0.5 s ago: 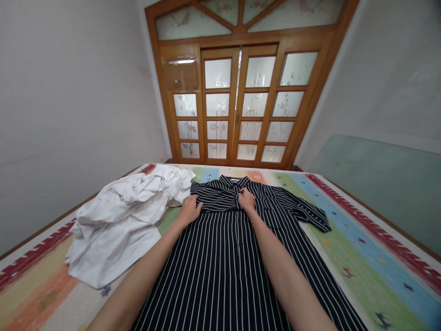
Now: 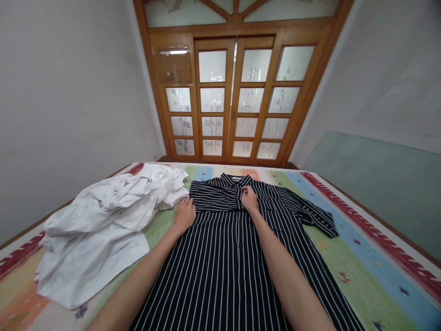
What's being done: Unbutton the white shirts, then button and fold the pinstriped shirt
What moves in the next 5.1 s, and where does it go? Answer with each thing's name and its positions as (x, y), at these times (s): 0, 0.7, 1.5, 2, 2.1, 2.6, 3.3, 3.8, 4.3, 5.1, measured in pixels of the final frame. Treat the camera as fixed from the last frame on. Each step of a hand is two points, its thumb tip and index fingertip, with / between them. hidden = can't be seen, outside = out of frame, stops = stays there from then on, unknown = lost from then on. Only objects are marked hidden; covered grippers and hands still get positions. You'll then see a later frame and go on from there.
black pinstriped shirt: (236, 248) (235, 246) (236, 244) (238, 245) (238, 246) (236, 249) (235, 258) stops
left hand: (193, 206)/(192, 199) (188, 190)/(184, 184) (206, 199)/(202, 190) (208, 200)/(204, 192) (208, 200)/(203, 192) (207, 199)/(201, 192) (203, 199)/(196, 191) (202, 199)/(197, 191) (227, 211)/(220, 201) (228, 212)/(222, 201)
right hand: (244, 195)/(241, 190) (242, 197)/(237, 192) (245, 193)/(243, 190) (242, 193)/(239, 193) (243, 193)/(240, 191) (245, 195)/(242, 191) (228, 205)/(230, 196) (240, 213)/(241, 204) (290, 209)/(291, 207) (335, 213)/(355, 210)

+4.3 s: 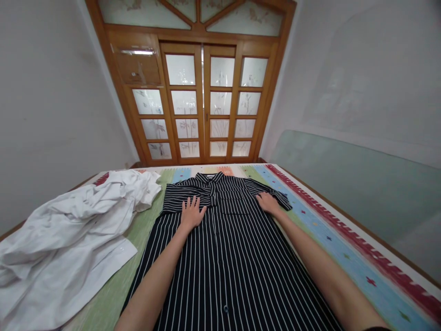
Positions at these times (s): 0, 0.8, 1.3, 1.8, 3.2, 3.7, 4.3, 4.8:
left hand: (206, 206)/(199, 198) (207, 207)/(201, 198) (209, 209)/(207, 202) unknown
right hand: (257, 196)/(258, 194) (288, 193)/(301, 189) (281, 185)/(290, 183) (273, 189)/(277, 197) (269, 178)/(269, 177) (226, 187)/(218, 177) (215, 199)/(216, 199) (210, 209)/(212, 196)

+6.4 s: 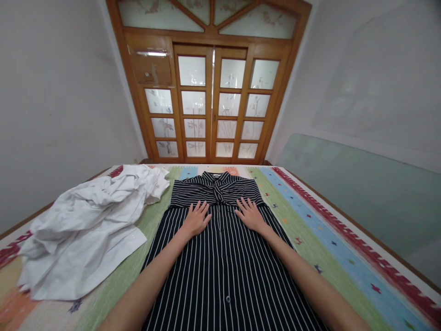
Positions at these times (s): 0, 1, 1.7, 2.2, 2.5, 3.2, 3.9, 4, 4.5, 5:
left hand: (211, 215)/(210, 205) (176, 251)/(176, 231) (165, 227)/(160, 216) (162, 231)/(165, 222) (163, 232)/(164, 227) (163, 229)/(165, 218) (162, 225)/(160, 227) (162, 224)/(161, 227) (159, 236)/(162, 225) (158, 232)/(159, 232)
right hand: (235, 211)/(237, 201) (263, 252)/(262, 233) (275, 225)/(275, 213) (276, 229)/(271, 220) (276, 227)/(274, 221) (276, 224)/(272, 219) (279, 222)/(278, 222) (279, 222)/(279, 224) (282, 230)/(276, 222) (284, 227)/(281, 227)

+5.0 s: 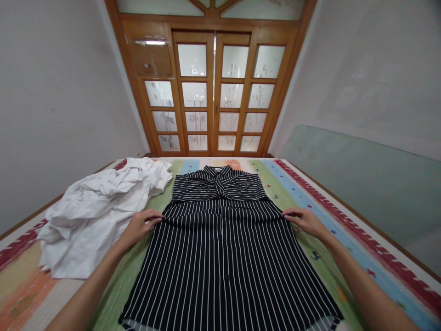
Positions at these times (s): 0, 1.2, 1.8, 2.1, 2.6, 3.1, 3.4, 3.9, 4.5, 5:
black pinstriped shirt: (222, 237) (222, 236) (221, 235) (221, 235) (221, 238) (221, 240) (221, 241) (221, 242) (222, 240) (221, 224)
left hand: (162, 220)/(164, 221) (163, 220)/(164, 220) (165, 216)/(164, 216) (166, 213)/(165, 213) (162, 214)/(160, 220) (161, 217)/(156, 220) (156, 233)/(151, 231) (158, 240)/(156, 225) (152, 230)/(155, 224) (163, 206)/(160, 201)
right hand: (284, 217)/(281, 217) (224, 229)/(218, 216) (284, 222)/(279, 214) (278, 218)/(275, 219) (279, 217)/(280, 220) (279, 218)/(283, 216) (287, 239)/(289, 225) (289, 246)/(286, 229) (298, 237)/(293, 228) (281, 209)/(280, 206)

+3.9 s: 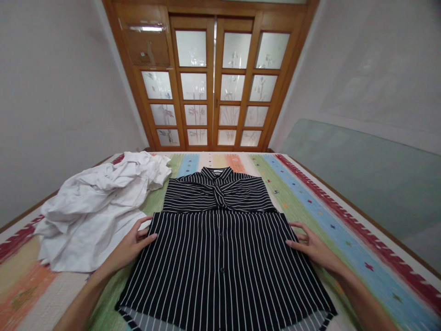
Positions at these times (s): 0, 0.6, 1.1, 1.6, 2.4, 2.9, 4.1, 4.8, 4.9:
black pinstriped shirt: (220, 236) (221, 234) (220, 218) (220, 220) (218, 202) (218, 202) (216, 203) (218, 211) (218, 210)
left hand: (157, 235)/(155, 219) (150, 225)/(153, 218) (162, 201)/(159, 196) (158, 217)/(155, 205) (162, 196)/(161, 191) (163, 197)/(163, 190) (161, 219)/(158, 208) (157, 235)/(156, 220) (156, 240)/(158, 221)
right hand: (288, 240)/(286, 223) (298, 232)/(292, 223) (281, 204)/(281, 201) (284, 218)/(279, 199) (273, 196)/(270, 192) (270, 200)/(268, 196) (274, 217)/(273, 207) (288, 233)/(283, 217) (291, 237)/(284, 220)

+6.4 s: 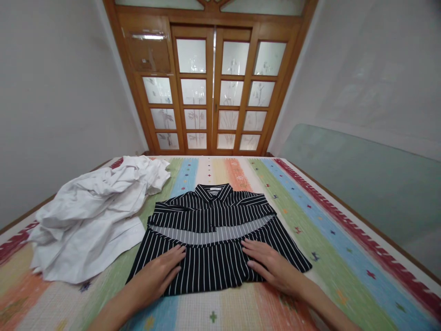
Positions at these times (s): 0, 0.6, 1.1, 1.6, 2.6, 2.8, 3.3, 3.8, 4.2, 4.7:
left hand: (178, 271)/(189, 256) (181, 237)/(184, 223) (180, 211)/(183, 197) (176, 205)/(178, 206) (166, 210)/(163, 204) (148, 229)/(141, 224) (140, 239)/(136, 234) (143, 249)/(136, 242) (144, 251)/(137, 246) (152, 237)/(151, 244)
right hand: (252, 265)/(240, 250) (249, 231)/(240, 217) (253, 208)/(248, 198) (255, 197)/(253, 190) (272, 208)/(277, 199) (283, 226)/(287, 217) (288, 233)/(291, 227) (292, 240)/(292, 234) (291, 243)/(292, 239) (284, 233)/(284, 237)

